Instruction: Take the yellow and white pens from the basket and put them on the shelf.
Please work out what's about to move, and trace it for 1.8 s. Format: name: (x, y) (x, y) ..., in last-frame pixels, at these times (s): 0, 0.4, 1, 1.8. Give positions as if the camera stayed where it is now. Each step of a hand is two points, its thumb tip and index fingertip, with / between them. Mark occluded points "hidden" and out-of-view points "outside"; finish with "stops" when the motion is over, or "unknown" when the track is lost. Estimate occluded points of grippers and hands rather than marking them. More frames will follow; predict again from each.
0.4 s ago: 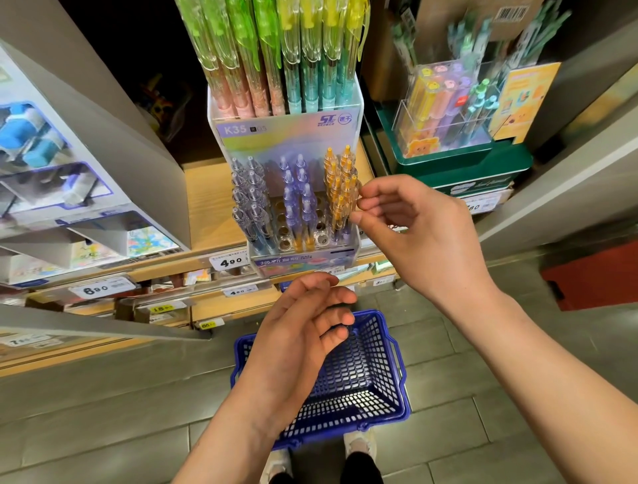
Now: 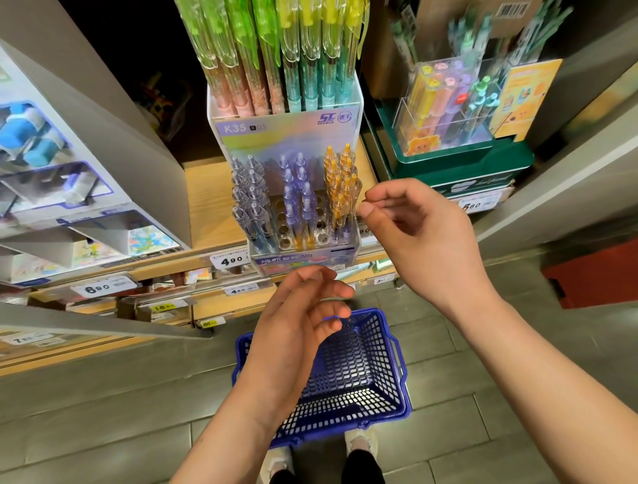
left hand: (324, 272)/(335, 276) (302, 239)/(330, 243) (320, 245)/(345, 251) (320, 252)/(342, 260)
right hand: (362, 208)/(369, 199) (375, 219)/(373, 209) (343, 193)/(341, 160) (357, 212)/(360, 192)

